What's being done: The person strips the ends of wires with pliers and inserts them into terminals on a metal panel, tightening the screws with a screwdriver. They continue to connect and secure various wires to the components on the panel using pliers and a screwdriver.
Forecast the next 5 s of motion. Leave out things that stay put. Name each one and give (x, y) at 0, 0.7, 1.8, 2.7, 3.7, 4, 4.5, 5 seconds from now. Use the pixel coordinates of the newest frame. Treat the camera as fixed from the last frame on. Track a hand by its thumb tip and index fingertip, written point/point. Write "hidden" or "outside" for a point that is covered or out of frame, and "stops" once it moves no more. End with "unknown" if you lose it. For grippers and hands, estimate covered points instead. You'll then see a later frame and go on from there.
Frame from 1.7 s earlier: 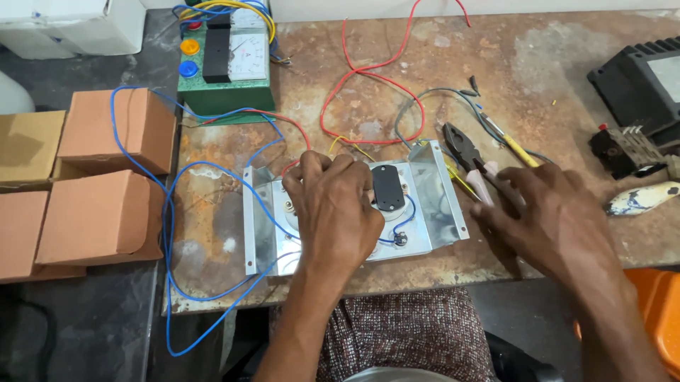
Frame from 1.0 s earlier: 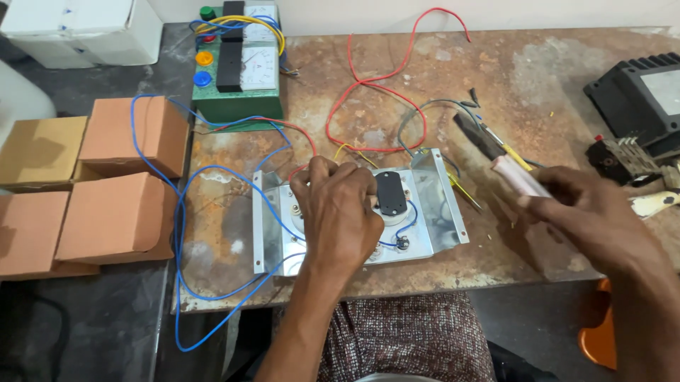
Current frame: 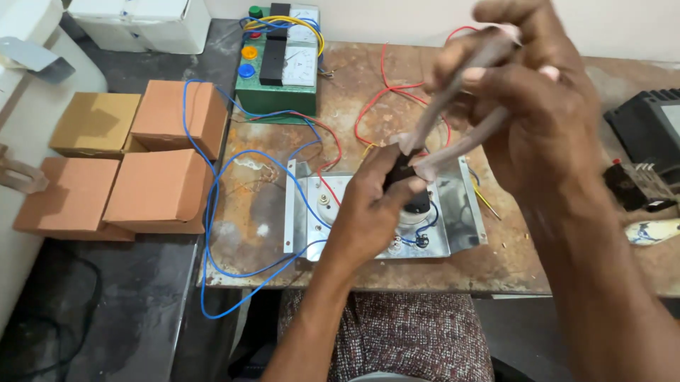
pliers with pale pink handles: (427, 146) (399, 146) (396, 158) (401, 152) (410, 150) (419, 151) (404, 150) (409, 148)
left hand: (421, 180)/(421, 163) (385, 176)/(396, 155) (386, 183)/(402, 153) (385, 191)/(396, 166) (389, 187)/(401, 169) (387, 185)/(403, 164) (390, 188)/(402, 174) (389, 183)/(404, 166)
right hand: (477, 74)/(485, 21) (454, 99)/(402, 32) (445, 125)/(433, 28) (450, 109)/(423, 31) (453, 89)/(441, 51) (455, 95)/(466, 68) (442, 101)/(442, 99) (451, 86)/(424, 51)

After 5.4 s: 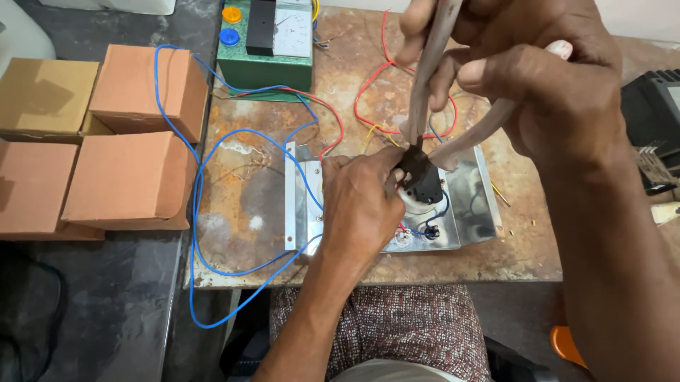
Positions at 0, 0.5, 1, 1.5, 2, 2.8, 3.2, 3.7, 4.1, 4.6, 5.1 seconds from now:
pliers with pale pink handles: (433, 138) (444, 138) (441, 137) (439, 137) (441, 140) (435, 139) (448, 140) (439, 140) (440, 143) (452, 139) (440, 140)
right hand: (487, 74)/(455, 46) (482, 64)/(500, 38) (484, 68)/(478, 84) (486, 64)/outside (493, 79)/(482, 73) (490, 74)/(477, 68) (492, 44)/(511, 46) (488, 75)/(457, 30) (479, 83)/(463, 44) (519, 60)/(528, 28) (498, 67)/(477, 40)

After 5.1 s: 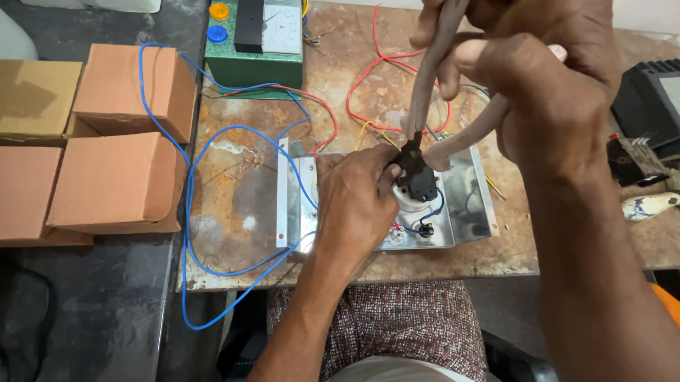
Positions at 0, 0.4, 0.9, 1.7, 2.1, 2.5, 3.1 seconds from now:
pliers with pale pink handles: (429, 134) (430, 135) (445, 126) (507, 132) (506, 133) (508, 129) (565, 170)
left hand: (396, 168)/(402, 159) (393, 171)/(401, 152) (388, 175)/(399, 151) (385, 179)/(398, 174) (385, 181)/(399, 174) (385, 182)/(399, 176) (392, 202)/(411, 169)
right hand: (485, 57)/(463, 30) (491, 65)/(472, 28) (531, 42)/(524, 3) (623, 74)/(591, 85) (616, 67)/(611, 95) (629, 45)/(622, 24) (542, 79)/(530, 43)

